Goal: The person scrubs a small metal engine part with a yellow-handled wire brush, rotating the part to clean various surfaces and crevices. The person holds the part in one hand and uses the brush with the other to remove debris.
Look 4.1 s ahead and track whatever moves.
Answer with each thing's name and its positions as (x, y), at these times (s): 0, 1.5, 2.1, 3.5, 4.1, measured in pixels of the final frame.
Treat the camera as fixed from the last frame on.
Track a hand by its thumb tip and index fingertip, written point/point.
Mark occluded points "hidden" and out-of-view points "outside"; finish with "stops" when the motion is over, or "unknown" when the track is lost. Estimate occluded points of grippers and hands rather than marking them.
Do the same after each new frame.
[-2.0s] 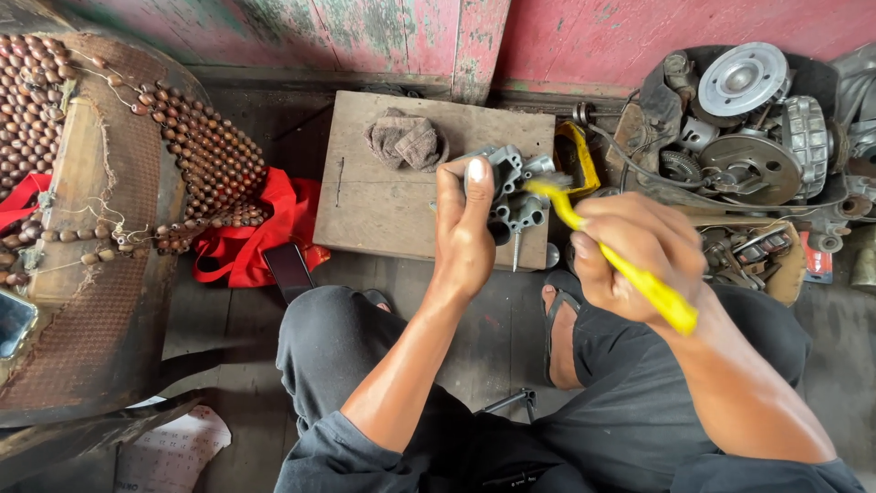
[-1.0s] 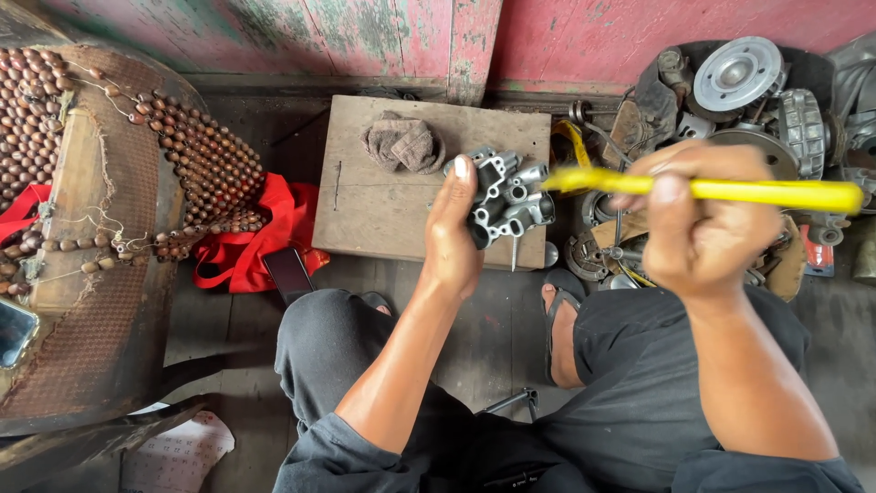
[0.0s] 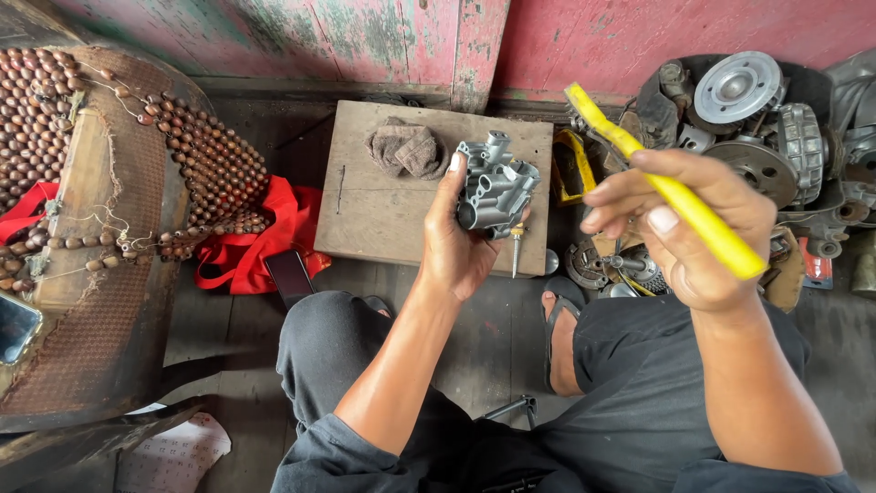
gray metal carburetor body: (495, 186) (503, 192) (495, 195) (512, 212) (512, 210)
yellow-handled wire brush: (657, 175) (554, 228) (558, 223) (624, 187) (639, 184)
left hand: (459, 159)/(501, 157) (467, 165)/(484, 173) (461, 167)/(474, 175) (479, 168)/(494, 194) (477, 170)/(498, 186)
right hand: (654, 212)/(639, 163) (539, 222)/(540, 233) (542, 206)/(545, 229) (576, 204)/(583, 221) (588, 199)/(593, 209)

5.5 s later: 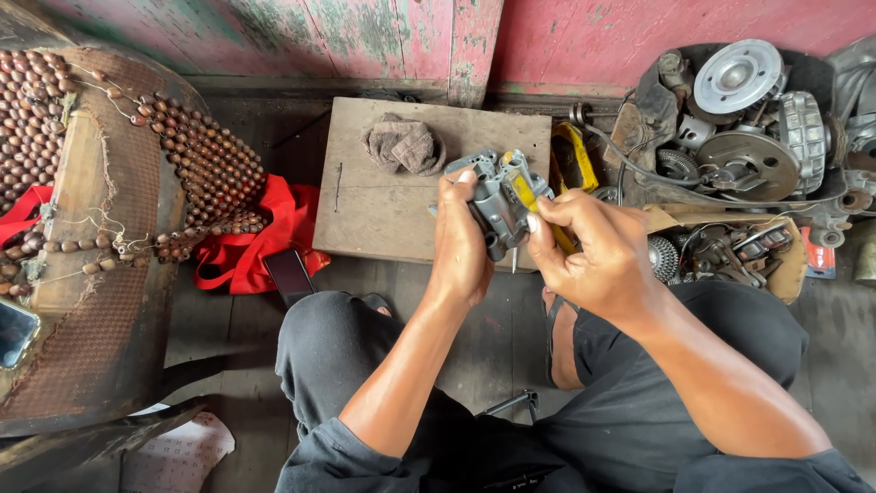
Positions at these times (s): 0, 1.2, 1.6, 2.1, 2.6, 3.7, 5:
yellow-handled wire brush: (564, 240) (567, 238) (585, 214) (592, 242) (575, 265) stops
left hand: (464, 171)/(478, 185) (466, 170)/(477, 176) (484, 174)/(493, 174) (463, 164)/(506, 157) (466, 169)/(481, 153) (466, 183)/(478, 156) (478, 187)/(488, 158)
right hand: (537, 207)/(539, 218) (540, 203)/(543, 216) (555, 181)/(556, 180) (572, 211)/(579, 204) (548, 233)/(550, 235) (544, 227)/(551, 230) (550, 225)/(558, 232)

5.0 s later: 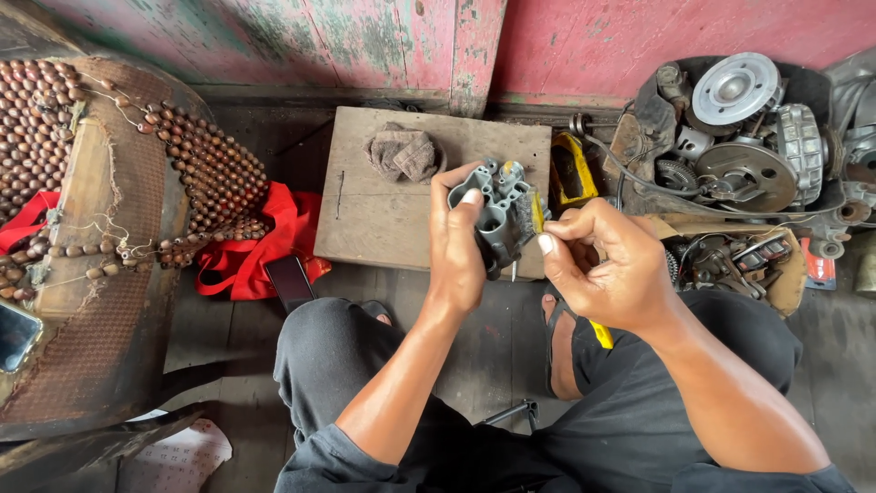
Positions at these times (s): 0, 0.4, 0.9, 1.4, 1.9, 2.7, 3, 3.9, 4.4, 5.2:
yellow-handled wire brush: (571, 270) (570, 271) (568, 270) (568, 270) (562, 265) (568, 266) (568, 255) (580, 237) (581, 242) (575, 246)
left hand: (476, 196)/(487, 168) (475, 193)/(483, 160) (476, 201)/(481, 167) (473, 192)/(480, 158) (466, 188)/(473, 162) (475, 194)/(480, 162) (477, 194)/(483, 167) (462, 179)/(489, 170) (455, 172)/(481, 163) (470, 185)/(477, 157)
right hand: (547, 234)/(555, 240) (545, 239)/(549, 242) (546, 235)/(552, 241) (543, 238)/(549, 241) (540, 236)/(548, 240) (544, 232)/(551, 236) (552, 220)/(554, 216) (546, 212)/(550, 211) (546, 223)/(549, 231) (546, 223)/(549, 222)

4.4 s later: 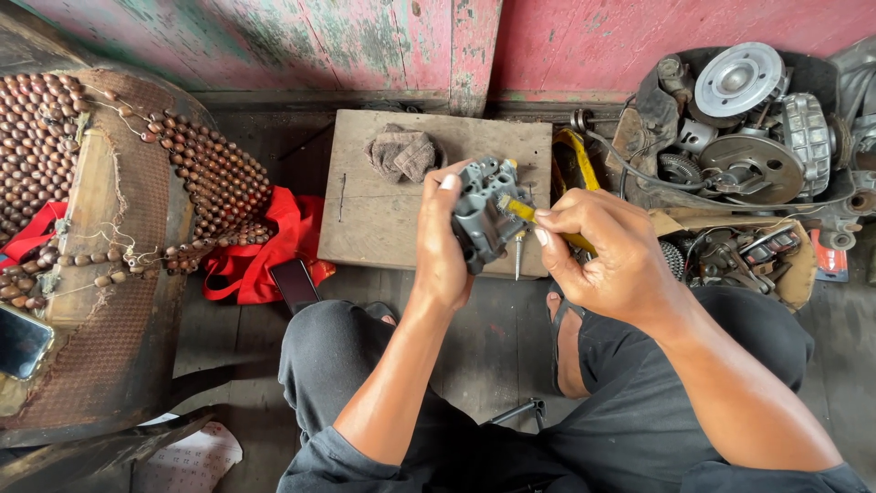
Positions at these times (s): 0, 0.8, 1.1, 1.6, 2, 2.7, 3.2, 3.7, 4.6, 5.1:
gray metal carburetor body: (490, 212) (495, 209) (499, 197) (507, 196) (512, 195) (507, 197) (499, 199) (487, 196) (499, 201) (487, 206)
yellow-handled wire brush: (578, 241) (573, 244) (575, 242) (571, 254) (580, 261) (589, 265) (594, 261) (591, 266) (596, 249) (593, 239)
left hand: (451, 174)/(477, 164) (466, 186)/(474, 158) (470, 182)/(475, 138) (463, 167)/(484, 149) (471, 169)/(490, 153) (471, 172)/(481, 152) (467, 178)/(465, 156) (450, 186)/(455, 153) (466, 192)/(464, 163) (436, 204)/(455, 172)
right hand: (542, 223)/(546, 231) (543, 223)/(546, 222) (546, 216)/(546, 214) (543, 228)/(550, 233) (548, 235)/(554, 242) (555, 237)/(563, 250) (557, 240)/(554, 251) (559, 249)/(566, 268) (561, 246)/(559, 250) (557, 239)/(553, 245)

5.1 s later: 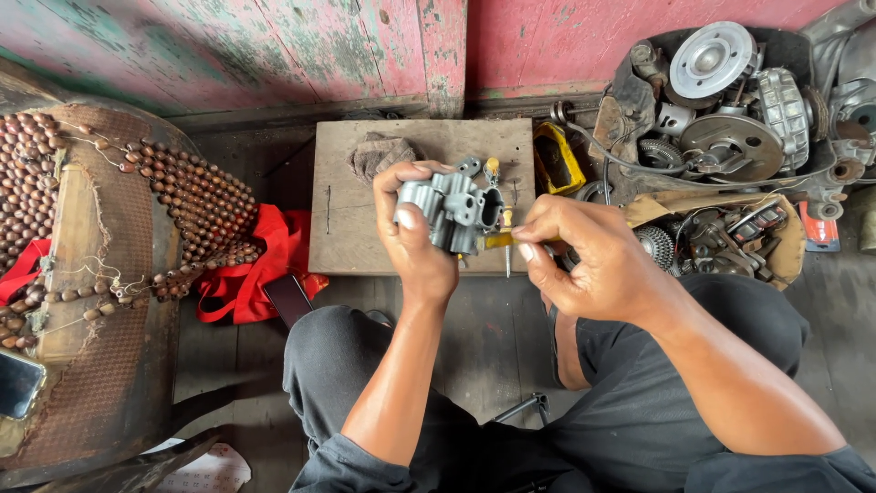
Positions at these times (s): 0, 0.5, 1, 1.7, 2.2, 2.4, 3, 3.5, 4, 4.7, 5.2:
gray metal carburetor body: (452, 211) (455, 220) (457, 222) (457, 224) (455, 224) (459, 224) (456, 223) (481, 199) (478, 208) (473, 221) (470, 223)
yellow-handled wire brush: (558, 236) (562, 224) (552, 233) (552, 233) (564, 220) (556, 228) (558, 226) (574, 202) stops
left hand: (398, 214)/(419, 179) (429, 223)/(437, 189) (433, 228)/(438, 194) (437, 233)/(439, 198) (431, 233)/(434, 198) (436, 232)/(437, 197) (429, 233)/(432, 197) (428, 183)/(448, 168) (427, 187)/(451, 184) (421, 195)/(457, 192) (418, 206)/(456, 192)
right hand: (524, 238)/(520, 244) (533, 237)/(532, 245) (528, 250)/(527, 259) (524, 252)/(525, 259) (541, 237)/(538, 242) (533, 246)/(530, 255) (532, 240)/(529, 246) (549, 212)/(544, 211) (550, 217)/(549, 220) (545, 234)/(541, 240) (547, 227)/(542, 234)

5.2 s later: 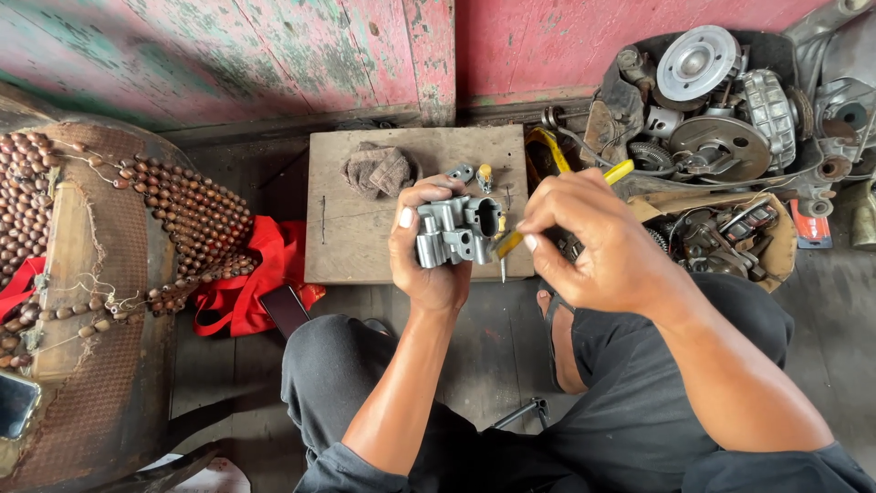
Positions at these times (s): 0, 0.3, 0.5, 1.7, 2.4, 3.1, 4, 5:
yellow-handled wire brush: (563, 210) (567, 208) (549, 228) (547, 230) (564, 213) (549, 228) (548, 229) (559, 215)
right hand: (533, 234)/(528, 241) (532, 237)/(532, 245) (520, 256)/(522, 270) (515, 259)/(519, 272) (528, 240)/(532, 254) (515, 252)/(523, 267) (515, 255)/(522, 271) (518, 241)/(527, 251)

